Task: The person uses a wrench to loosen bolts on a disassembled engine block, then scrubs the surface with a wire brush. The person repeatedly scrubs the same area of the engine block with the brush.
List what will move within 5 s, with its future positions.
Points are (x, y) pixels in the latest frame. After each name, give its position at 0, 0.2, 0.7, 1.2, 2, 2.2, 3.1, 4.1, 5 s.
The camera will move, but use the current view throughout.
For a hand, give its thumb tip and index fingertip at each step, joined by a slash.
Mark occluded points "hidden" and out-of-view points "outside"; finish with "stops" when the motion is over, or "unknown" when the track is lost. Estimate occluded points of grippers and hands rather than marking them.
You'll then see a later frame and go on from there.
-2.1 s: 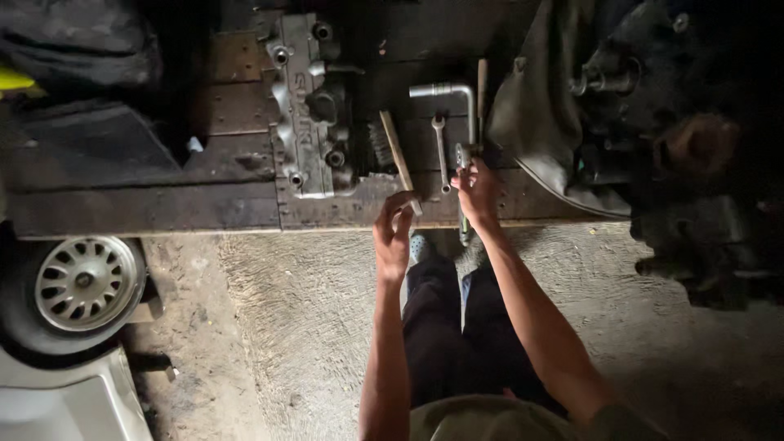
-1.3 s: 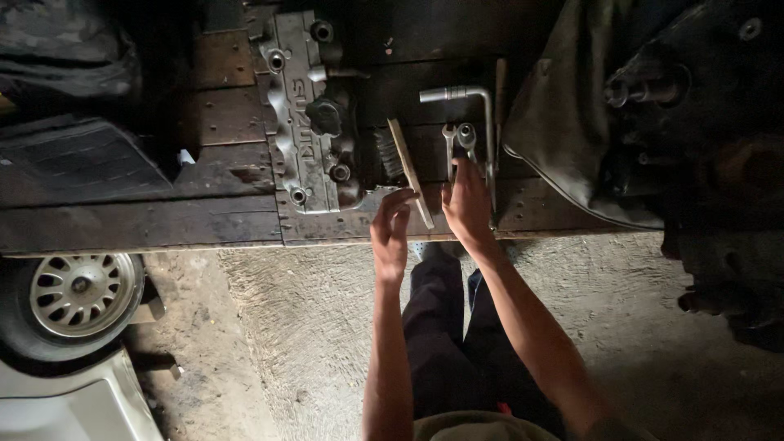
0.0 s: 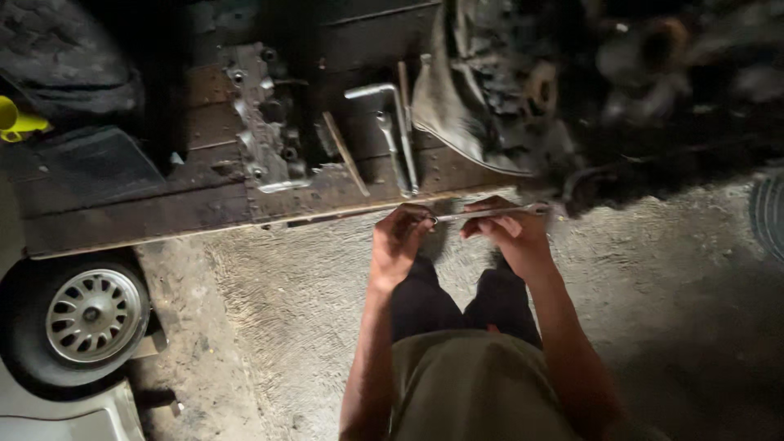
silver combination wrench: (488, 213) (585, 262) (708, 300) (741, 224) (757, 195) (760, 190) outside outside outside
left hand: (428, 224)/(427, 216) (483, 248)/(483, 241) (594, 266)/(592, 260) (575, 237)/(575, 219) (595, 202)/(597, 182) (607, 188)/(606, 165) (612, 188)/(608, 173) (609, 184)/(602, 166) (613, 174)/(604, 161)
right hand: (483, 223)/(471, 212) (564, 252)/(542, 232) (626, 271)/(615, 257) (646, 198)/(639, 197) (643, 179)/(643, 178) (646, 174)/(649, 178) (695, 148)/(700, 141) (665, 120)/(665, 114) (661, 117)/(657, 115)

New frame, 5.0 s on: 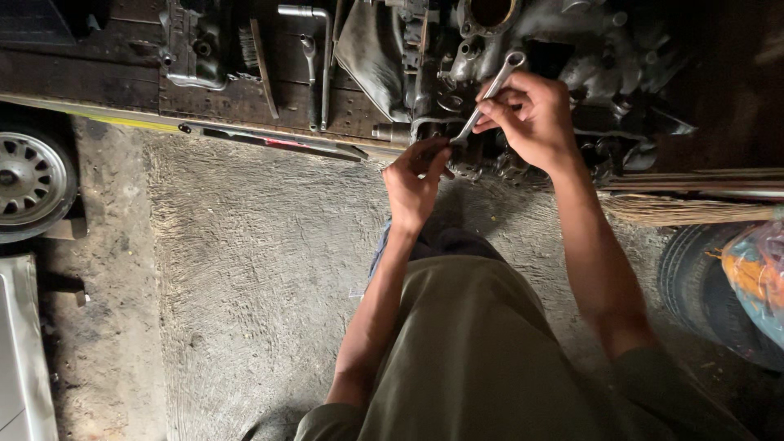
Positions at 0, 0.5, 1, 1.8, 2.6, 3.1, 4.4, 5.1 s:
silver combination wrench: (488, 99) (482, 103) (466, 102) (465, 109) (454, 120) (452, 121) (480, 120) (536, 152)
left hand: (446, 152)/(442, 138) (445, 149)/(442, 139) (445, 153)/(441, 143) (448, 152)/(444, 139) (443, 168)/(398, 112) (441, 163)/(396, 110) (445, 164)/(400, 108) (481, 175)/(455, 111)
right hand: (483, 100)/(480, 97) (477, 106)/(474, 99) (465, 105)/(462, 100) (472, 131)/(463, 74) (448, 129)/(468, 94) (446, 120)/(476, 96) (475, 149)/(491, 101) (520, 164)/(558, 154)

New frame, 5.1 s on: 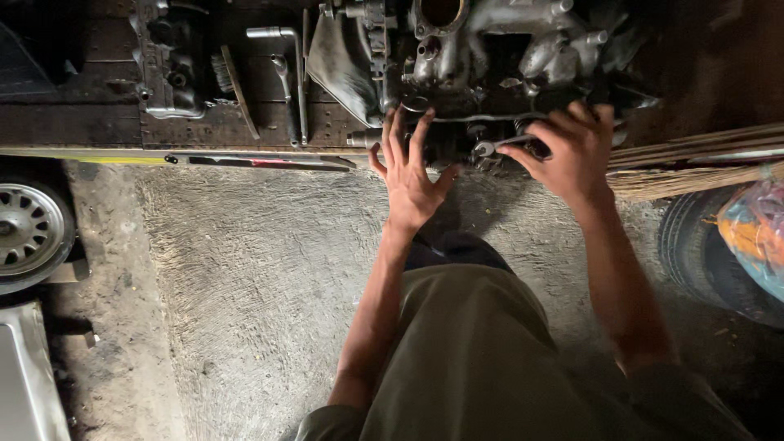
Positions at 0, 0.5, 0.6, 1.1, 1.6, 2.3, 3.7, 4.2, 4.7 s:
silver combination wrench: (514, 141) (516, 140) (514, 143) (509, 142) (510, 147) (487, 169) (493, 160) (486, 168) (485, 170)
left hand: (462, 169)/(428, 108) (475, 166)/(445, 103) (485, 161)/(442, 99) (468, 165)/(423, 111) (445, 166)/(403, 132) (444, 173)/(409, 135) (419, 179)/(394, 150) (450, 173)/(409, 130) (453, 166)/(411, 130)
right hand: (501, 154)/(537, 140) (498, 152)/(533, 139) (499, 157)/(532, 138) (494, 153)/(524, 136) (506, 155)/(520, 142) (482, 181)/(478, 179) (487, 171)/(476, 179) (482, 174)/(476, 188) (476, 179)/(472, 193)

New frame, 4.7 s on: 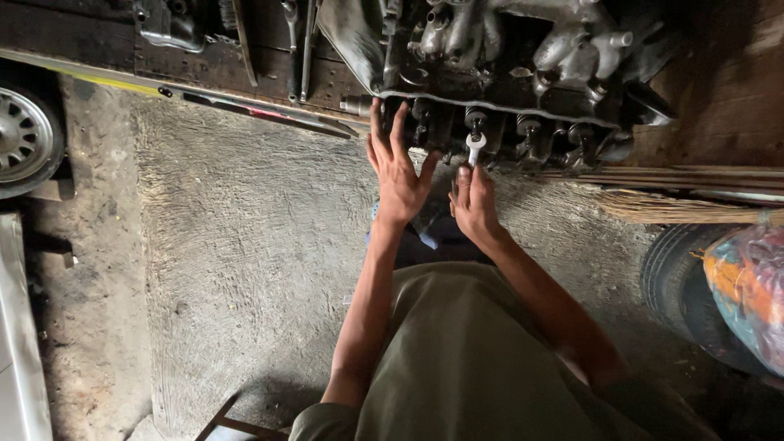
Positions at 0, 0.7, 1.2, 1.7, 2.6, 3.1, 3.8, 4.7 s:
left hand: (439, 151)/(400, 105) (438, 154)/(399, 101) (400, 160)/(361, 127) (392, 176)/(362, 144) (399, 177)/(374, 144) (402, 176)/(376, 141) (410, 169)/(382, 133) (450, 154)/(413, 86)

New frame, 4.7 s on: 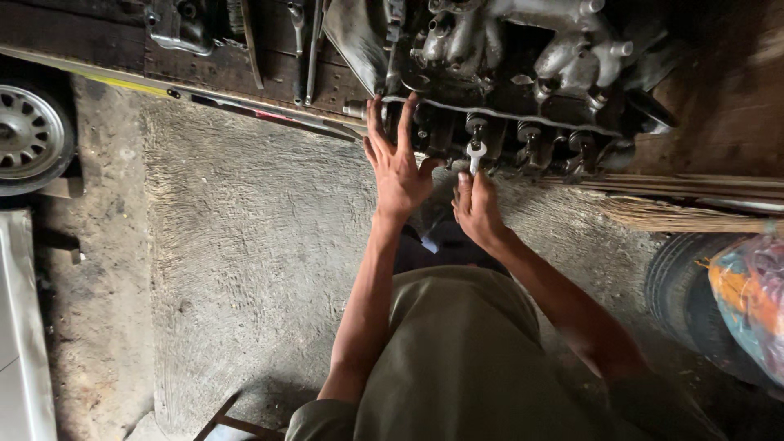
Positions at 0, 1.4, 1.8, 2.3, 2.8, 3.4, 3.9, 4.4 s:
silver combination wrench: (473, 169) (478, 171) (481, 174) (480, 175) (472, 175) (454, 173) (448, 178) (449, 186)
left hand: (447, 160)/(409, 93) (458, 175)/(468, 110) (464, 175)/(459, 102) (468, 164)/(462, 103) (442, 168)/(446, 102) (413, 170)/(390, 97) (401, 164)/(354, 101) (398, 167)/(356, 116)
right hand: (457, 177)/(459, 190) (463, 177)/(460, 184) (461, 185)/(464, 176) (468, 178)/(470, 201) (456, 182)/(458, 194) (452, 176)/(444, 195) (456, 182)/(445, 203) (458, 192)/(446, 211)

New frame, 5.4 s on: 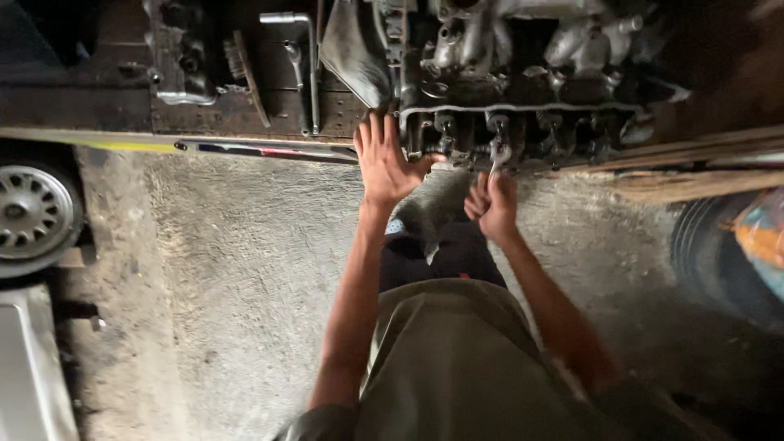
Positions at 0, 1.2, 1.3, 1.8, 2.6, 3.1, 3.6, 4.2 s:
silver combination wrench: (496, 165) (320, 137) (316, 129) (304, 81) (284, 60) stops
L-shaped socket wrench: (312, 59) (312, 59) (312, 59) (312, 59) (312, 59) (326, 42) (306, 27) (249, 12)
left hand: (445, 153)/(384, 106) (237, 161)/(205, 134) (216, 147)/(186, 119) (211, 74)/(187, 50) (213, 43)/(201, 21) (215, 46)/(201, 21) (196, 35)/(180, 2) outside
right hand: (498, 175)/(487, 199) (322, 155)/(317, 148) (316, 147)/(316, 145) (305, 99)/(308, 82) (307, 78)/(325, 65) (321, 72)/(333, 75) (303, 60)/(297, 73) (285, 64)/(267, 75)

